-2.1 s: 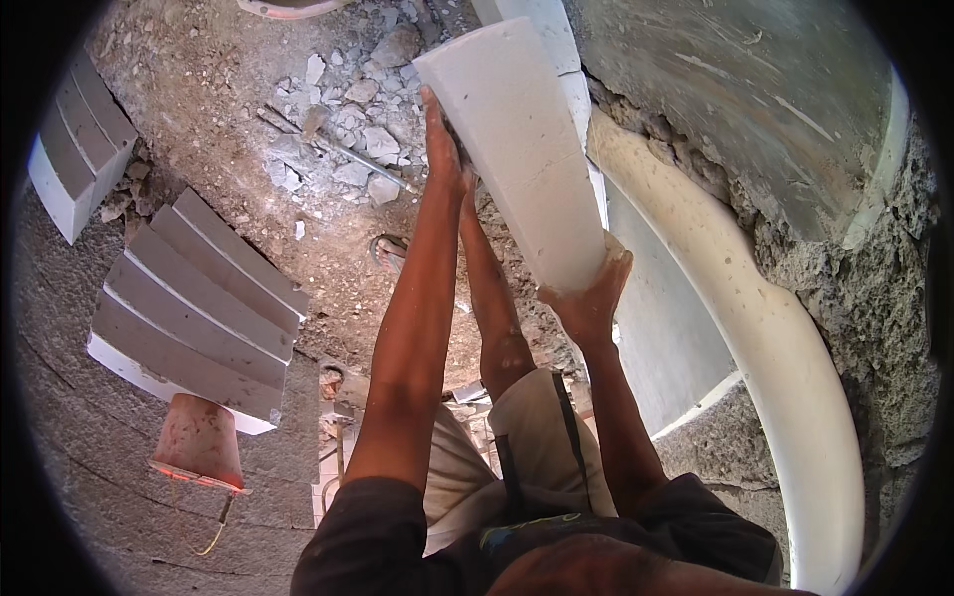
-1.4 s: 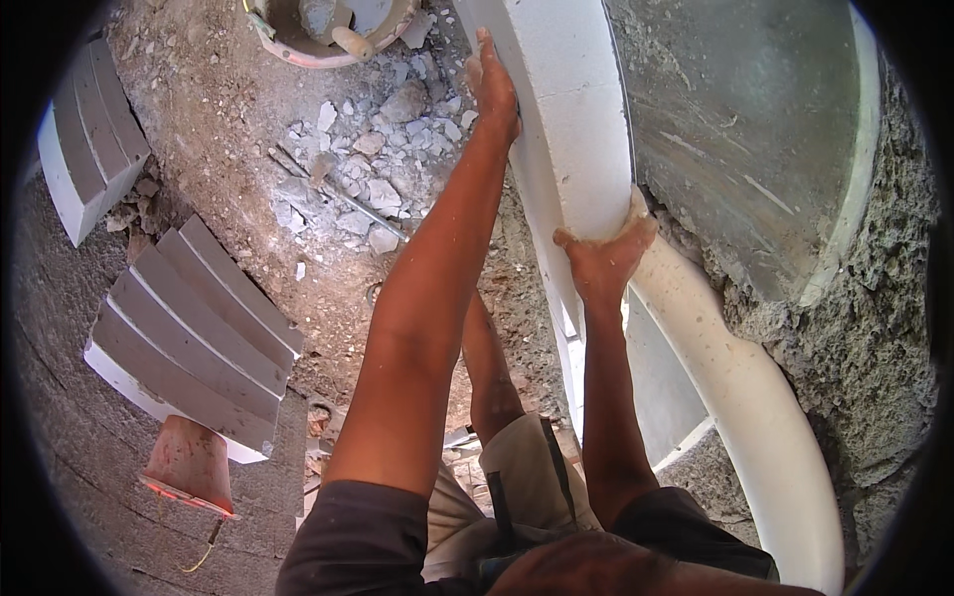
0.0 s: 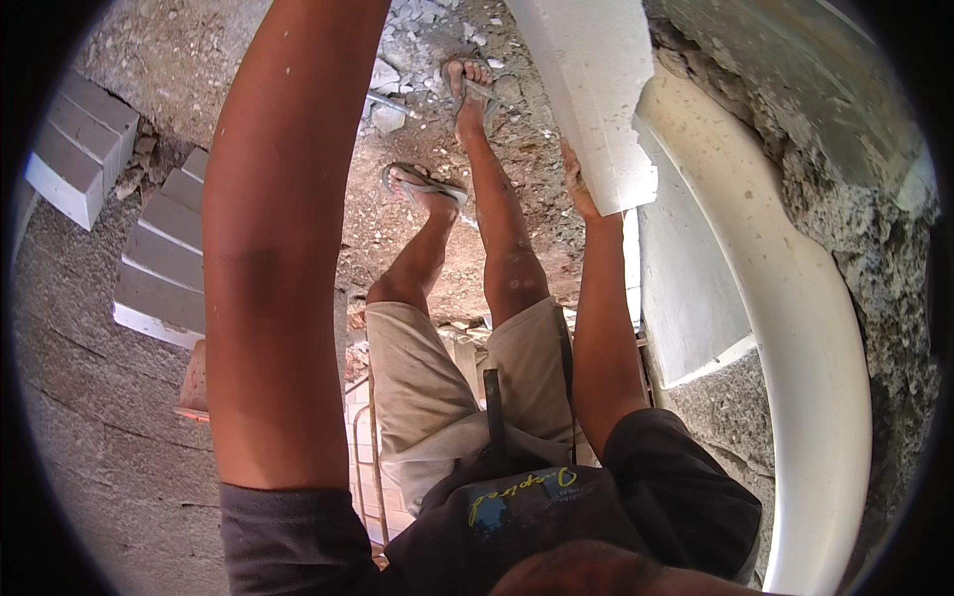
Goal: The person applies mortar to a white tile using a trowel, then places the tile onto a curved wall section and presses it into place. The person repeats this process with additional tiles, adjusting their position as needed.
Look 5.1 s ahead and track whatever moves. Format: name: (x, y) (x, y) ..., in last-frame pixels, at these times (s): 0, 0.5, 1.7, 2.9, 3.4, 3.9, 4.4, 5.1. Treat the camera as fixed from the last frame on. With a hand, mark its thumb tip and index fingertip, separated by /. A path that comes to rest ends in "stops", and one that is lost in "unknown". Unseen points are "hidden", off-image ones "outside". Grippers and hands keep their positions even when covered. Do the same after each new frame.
white notched concrete block: (584, 67) (598, 60) (640, 68) (553, 5) (562, 4) outside outside (537, 73)
right hand: (624, 143)/(592, 122) (636, 142)/(603, 125) (617, 165)/(596, 153) (650, 169)/(631, 170) (647, 169)/(633, 174) (578, 200)/(637, 197) (583, 160)/(642, 139) (539, 241)/(608, 214)

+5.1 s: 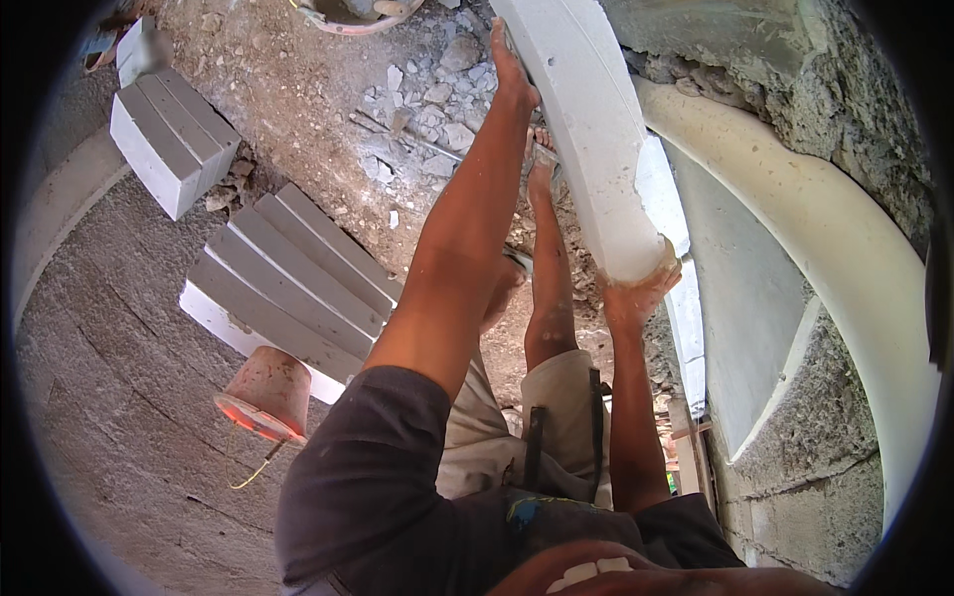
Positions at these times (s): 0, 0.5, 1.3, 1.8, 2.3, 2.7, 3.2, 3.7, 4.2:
white notched concrete block: (589, 119) (465, 186) (389, 220) (390, 213) (376, 221) (385, 210) (381, 214) stops
metal-handled hatchet hammer: (417, 139) (417, 139) (417, 139) (417, 139) (416, 156) (432, 285) (432, 282) (431, 272) (444, 257)
left hand: (495, 25)/(540, 26) (401, 188)/(435, 156) (422, 223)/(392, 241) (423, 217)/(390, 240) (380, 235)/(376, 242) (383, 230)/(380, 226) (378, 236)/(379, 229) (379, 236)/(379, 229) (376, 245)/(378, 234)
right hand: (603, 274)/(662, 240) (598, 323)/(633, 272) (439, 256)/(456, 235) (473, 194)/(482, 177) (440, 135)/(452, 120) (459, 240)/(472, 225) (458, 235)/(468, 220) (464, 228)/(475, 219) (459, 229)/(463, 216)

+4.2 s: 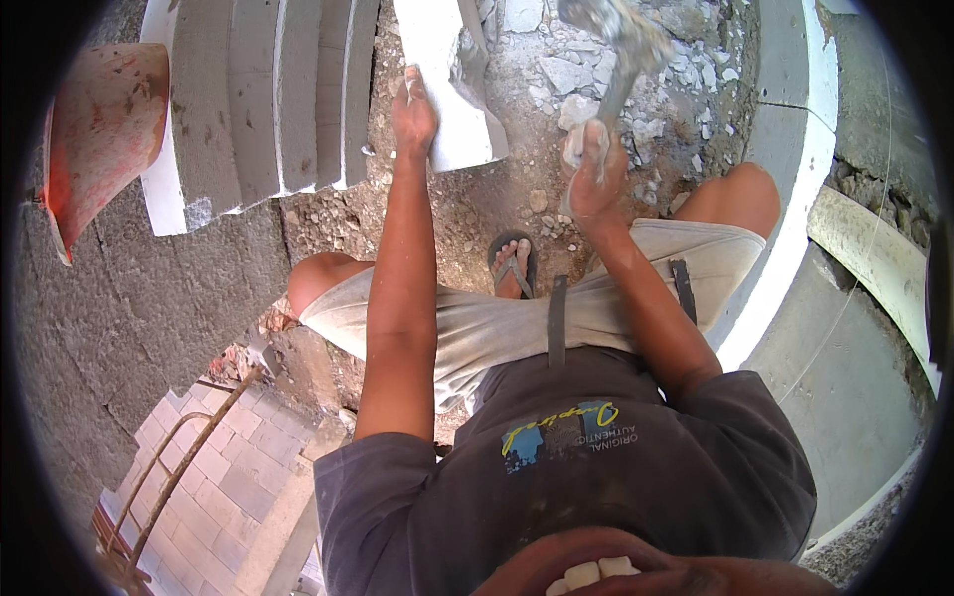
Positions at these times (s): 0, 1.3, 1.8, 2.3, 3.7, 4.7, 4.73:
white notched concrete block: (447, 63) (441, 61) (441, 54) (447, 65) (444, 43) (453, 56) (452, 57)
metal-handled hatchet hammer: (613, 97) (509, 137) (519, 123) (575, 117) (468, 140) (546, 101) (532, 107)
right hand: (556, 135)/(555, 136) (524, 151)/(533, 162) (524, 152)/(539, 149) (530, 145)/(535, 144) (481, 96)/(471, 126) (520, 84)/(495, 113) (525, 88)/(498, 116)

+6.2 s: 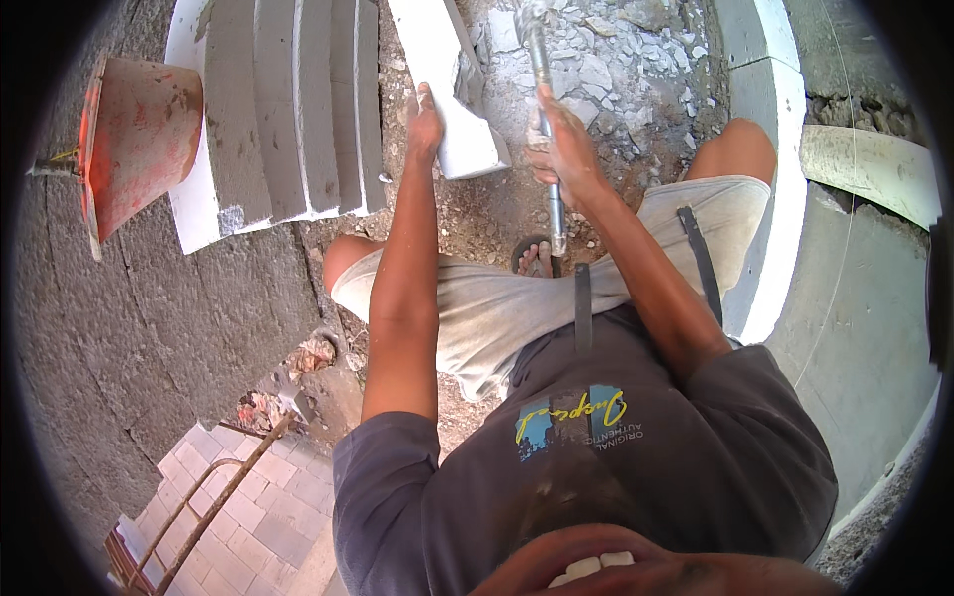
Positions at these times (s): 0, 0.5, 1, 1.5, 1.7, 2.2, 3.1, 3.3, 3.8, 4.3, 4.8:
white notched concrete block: (444, 72) (457, 99) (452, 98) (457, 104) (455, 97) (459, 107) (461, 106) (460, 103) (464, 114) (461, 101) (460, 109)
metal-handled hatchet hammer: (546, 104) (550, 113) (508, 154) (543, 133) (516, 138) (555, 135) (532, 139) (520, 148) (545, 136) (520, 149) (548, 126)
left hand: (421, 78)/(410, 88) (454, 51)/(393, 75) (451, 50)/(391, 76) (464, 58)/(400, 76) (466, 54)/(398, 68) (464, 56)/(390, 76) (468, 56)/(395, 75) (468, 55)/(395, 71) (464, 56)/(392, 74) stops
right hand: (544, 99)/(538, 127) (546, 131)/(536, 164) (513, 154)/(527, 186) (536, 144)/(532, 175) (524, 144)/(530, 175) (547, 145)/(533, 168) (533, 146)/(533, 179) (522, 155)/(534, 188) (539, 143)/(533, 179) (525, 145)/(533, 178) (528, 131)/(530, 163)

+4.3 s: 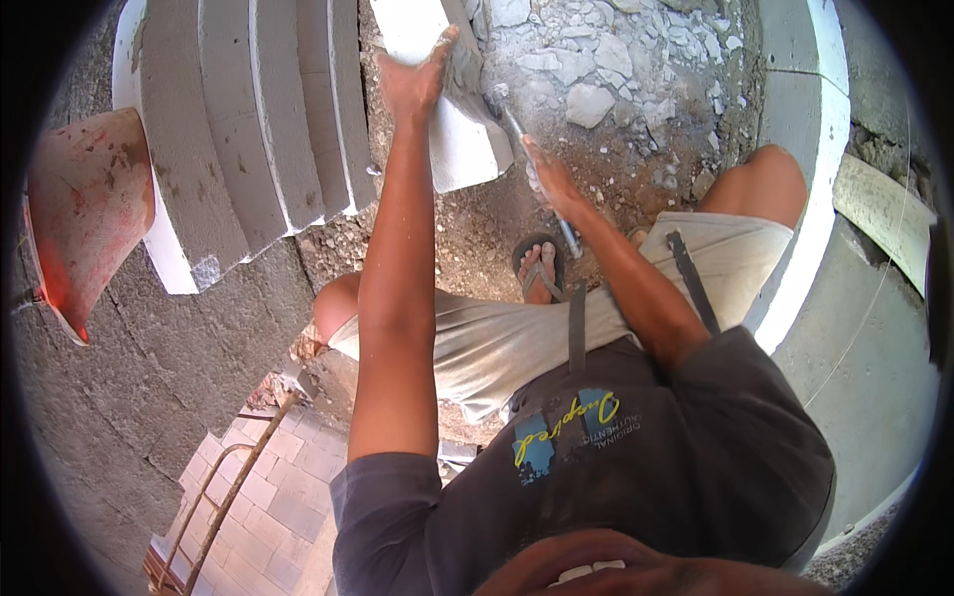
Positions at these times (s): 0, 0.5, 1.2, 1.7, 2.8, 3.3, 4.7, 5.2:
white notched concrete block: (455, 89) (454, 97) (453, 94) (430, 35) (733, 224) (869, 380) hidden (868, 118)
metal-handled hatchet hammer: (523, 139) (555, 116) (521, 148) (525, 146) hidden (545, 42) stops
left hand: (461, 38)/(375, 55) (459, 40)/(375, 62) (462, 41)/(379, 61) (459, 38)/(369, 57) (746, 230)/(666, 194) (823, 567)/(784, 435) unknown
right hand: (528, 137)/(537, 174) (533, 126)/(535, 159) (527, 125)/(529, 161) (524, 150)/(540, 154) (836, 365)/(820, 334) unknown

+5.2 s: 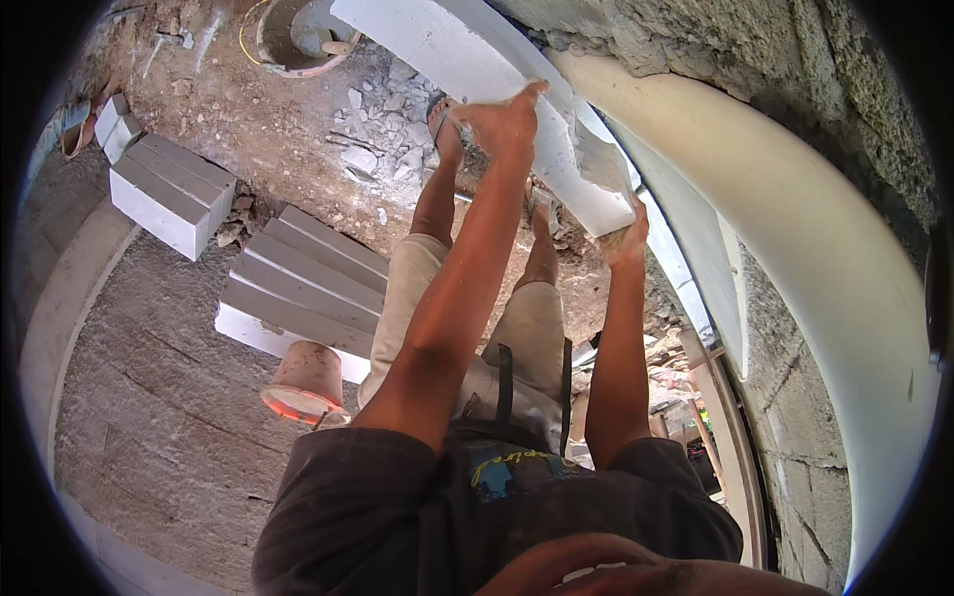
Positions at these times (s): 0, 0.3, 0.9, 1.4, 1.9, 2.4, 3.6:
white notched concrete block: (499, 86) (501, 64) (509, 41) (511, 34) (538, 67) (570, 82) (510, 43)
left hand: (543, 91)/(454, 119) (539, 62)/(455, 93) (550, 45)/(475, 71) (552, 37)/(475, 72) (472, 37)/(465, 42) (476, 51)/(463, 47) outside
right hand: (635, 194)/(611, 190) (630, 159)/(609, 159) (629, 143)/(605, 148) (640, 146)/(613, 148) (637, 143)/(610, 145) (646, 147)/(621, 150) (644, 153)/(617, 158)

